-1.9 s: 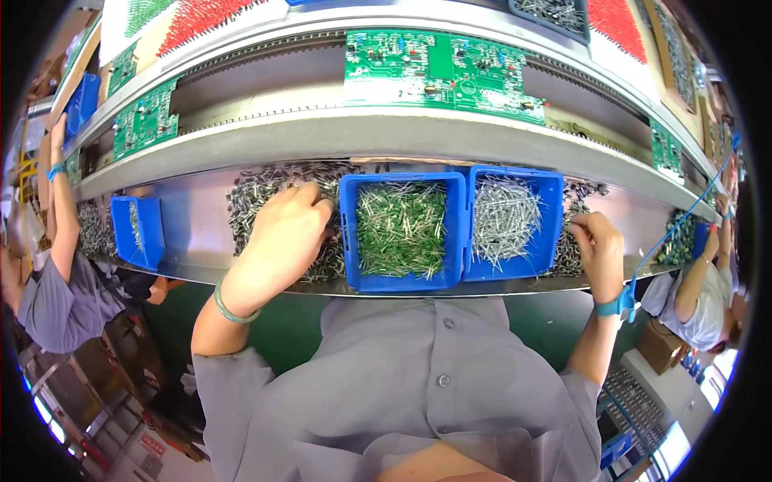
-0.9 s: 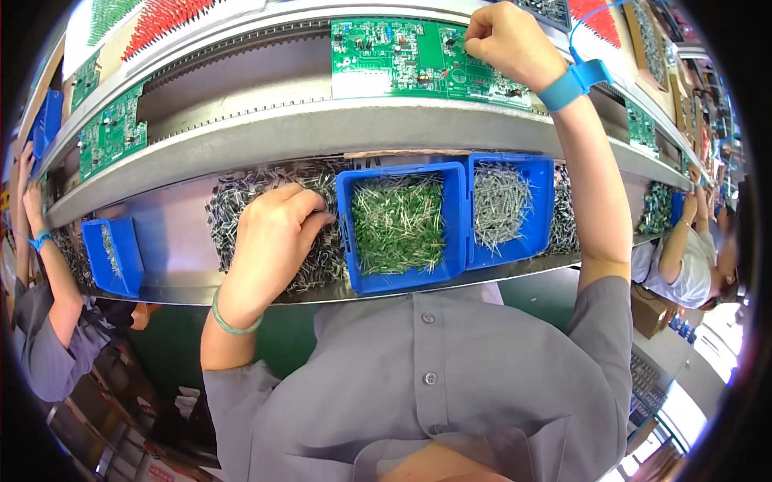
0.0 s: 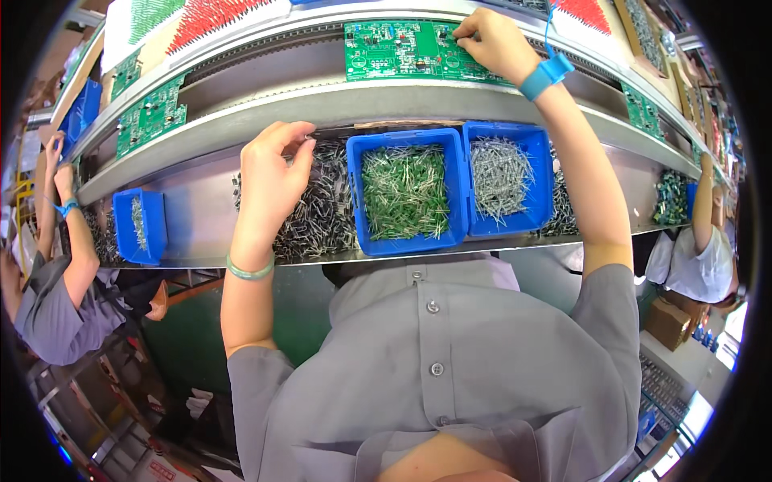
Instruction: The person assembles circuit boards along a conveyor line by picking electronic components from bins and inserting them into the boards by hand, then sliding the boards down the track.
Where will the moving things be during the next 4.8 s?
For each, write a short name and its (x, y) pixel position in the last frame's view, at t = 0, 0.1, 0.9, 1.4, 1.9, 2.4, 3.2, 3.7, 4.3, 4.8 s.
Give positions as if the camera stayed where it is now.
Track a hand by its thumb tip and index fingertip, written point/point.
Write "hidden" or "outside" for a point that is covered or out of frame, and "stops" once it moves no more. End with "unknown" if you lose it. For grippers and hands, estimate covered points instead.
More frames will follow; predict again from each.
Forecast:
left hand: (312, 140)/(310, 128) (314, 139)/(311, 129) (366, 32)/(372, 30) (366, 38)/(376, 35) (364, 39)/(377, 36) (371, 46)/(378, 41) (408, 220)/(420, 206) (410, 211)/(425, 195) (372, 75)/(378, 65) (363, 64)/(372, 47)
right hand: (462, 42)/(459, 38) (460, 37)/(458, 35) (419, 215)/(416, 205) (421, 220)/(405, 198) (420, 221)/(414, 208) (443, 224)/(421, 203) (477, 66)/(472, 57) (481, 69)/(476, 63) (494, 113)/(486, 97) (494, 218)/(485, 204)

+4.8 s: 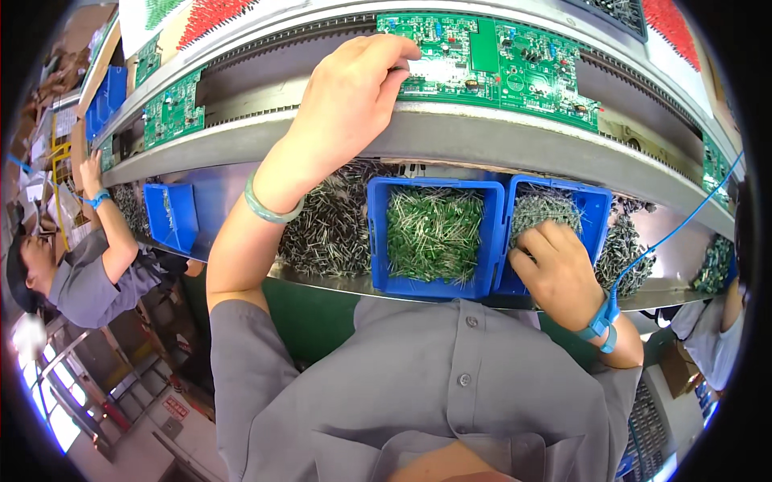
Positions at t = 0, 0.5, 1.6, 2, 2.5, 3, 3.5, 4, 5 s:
left hand: (400, 72)/(411, 52) (410, 74)/(424, 57) (505, 243)/(513, 230) (528, 243)/(527, 233) (535, 255)/(535, 253) (541, 253)/(541, 252) (537, 260)/(548, 250) (504, 188)/(528, 177) (421, 69)/(420, 55)
right hand: (526, 271)/(520, 254) (542, 259)/(536, 241) (566, 216)/(567, 203) (590, 157)/(587, 136) (562, 93)/(550, 80) (558, 95)/(550, 83) (554, 101)/(546, 91) (569, 91)/(566, 76) (579, 198)/(577, 189)

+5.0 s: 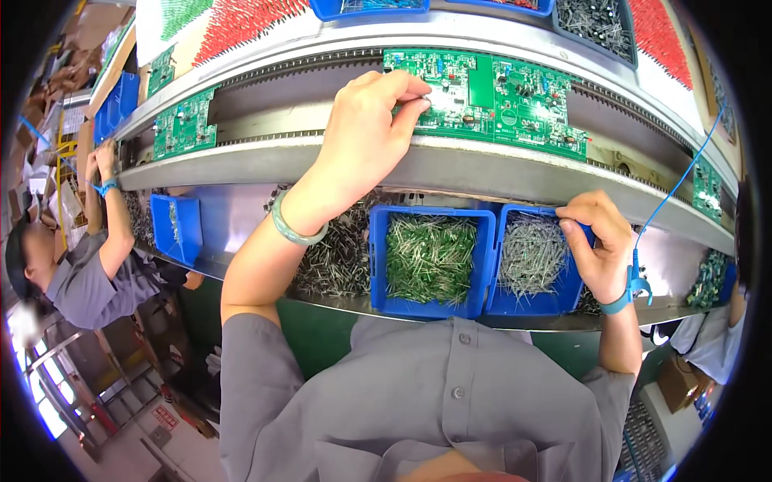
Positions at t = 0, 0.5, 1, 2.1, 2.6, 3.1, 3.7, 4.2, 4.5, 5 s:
green circuit board: (485, 99) (485, 99) (485, 99) (485, 99) (485, 99) (671, 155) (725, 199) (717, 196) stops
green circuit board: (183, 124) (183, 124) (183, 124) (199, 117) (186, 123) (192, 127) (223, 116) (425, 92) (437, 96) (437, 96)
left hand: (422, 103)/(421, 89) (422, 102)/(422, 90) (416, 107)/(422, 99) (195, 110)/(191, 103) (171, 136)/(162, 133) (178, 149)/(169, 141) (175, 132)/(166, 134) (333, 99)/(321, 65) (261, 42)/(257, 27) (255, 45)/(250, 38)
right hand: (566, 223)/(564, 214) (565, 221)/(563, 212) (565, 220)/(562, 212) (368, 170)/(360, 132) (363, 159)/(373, 149) (601, 164)/(603, 134) (696, 181)/(697, 177) (643, 147)/(642, 136) (643, 171)/(641, 160) (655, 82)/(654, 69)

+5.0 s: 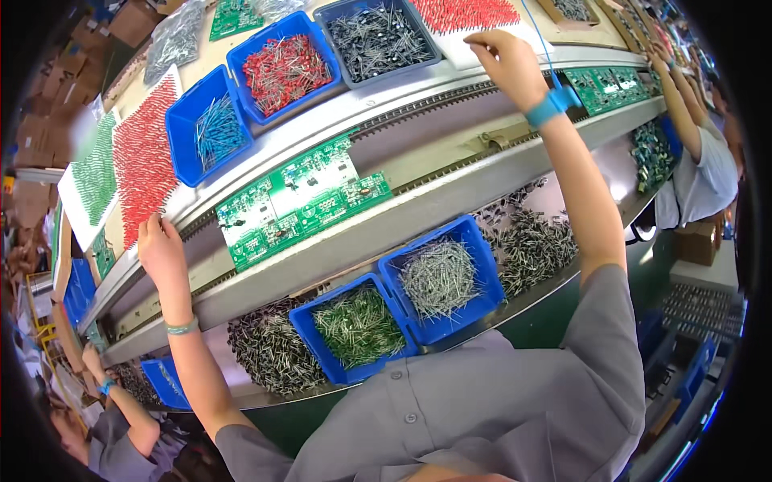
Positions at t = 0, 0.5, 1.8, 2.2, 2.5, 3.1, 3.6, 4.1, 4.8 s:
left hand: (161, 218)/(156, 212) (170, 219)/(159, 214) (290, 219)/(285, 212) (292, 218)/(285, 215) (292, 218)/(287, 213) (306, 208)/(289, 207) (213, 122)/(211, 109) (209, 117)/(209, 111) (214, 163)/(208, 159)
right hand: (472, 46)/(465, 36) (457, 29)/(451, 20) (452, 29)/(451, 19) (451, 30)/(453, 19) (452, 28)/(452, 17) (432, 154)/(431, 150) (418, 155)/(418, 149) (418, 155)/(417, 148) (415, 149)/(417, 140)

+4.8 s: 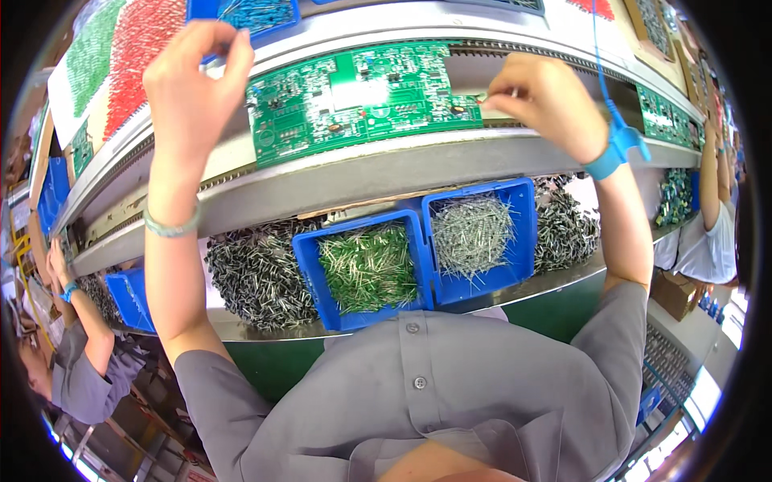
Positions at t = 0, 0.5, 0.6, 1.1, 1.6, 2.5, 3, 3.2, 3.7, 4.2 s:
small blue capacitor: hidden hidden hidden hidden hidden (482, 37) (487, 75) (481, 85) hidden hidden
left hand: (243, 35)/(236, 30) (288, 175)/(290, 157) (270, 162)/(274, 147) (291, 82)/(294, 63) (289, 85)/(287, 65) (288, 88)/(280, 76) (360, 322)/(367, 314) (372, 440)/(380, 430) outside (389, 463)/(395, 463)
right hand: (492, 94)/(496, 86) outside (249, 3)/(253, 0) outside outside (483, 43)/(466, 32) (488, 84)/(471, 69) (481, 96)/(462, 78) (533, 110)/(515, 83) (517, 89)/(509, 68)

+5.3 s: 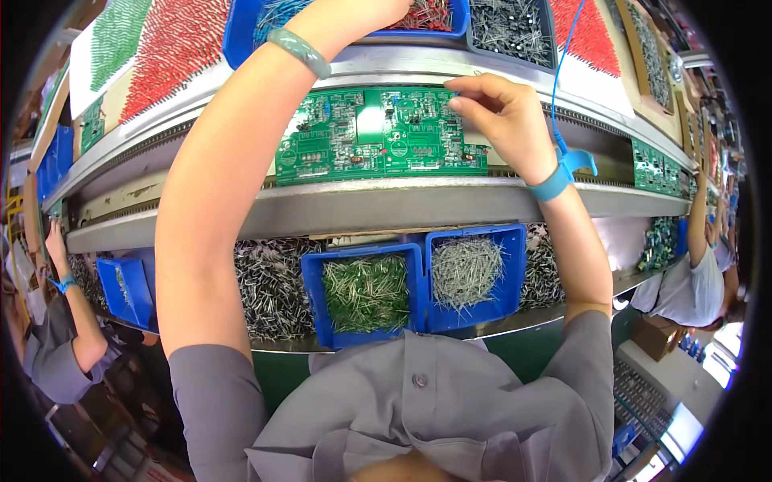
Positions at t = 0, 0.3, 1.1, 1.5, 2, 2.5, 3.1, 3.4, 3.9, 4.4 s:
left hand: outside outside outside (386, 20)/(388, 9) (408, 69)/(407, 64) (386, 366)/(390, 363) (335, 344)/(329, 342) (317, 325)/(317, 318) (264, 352)/(262, 345) (336, 107)/(341, 84)
right hand: (457, 104)/(451, 86) (460, 111)/(454, 92) (456, 104)/(454, 93) (446, 108)/(449, 96) (427, 88)/(423, 72) (472, 109)/(473, 103) (468, 98)/(467, 88) (468, 96)/(463, 86) (468, 104)/(462, 100) (488, 14)/(487, 1)

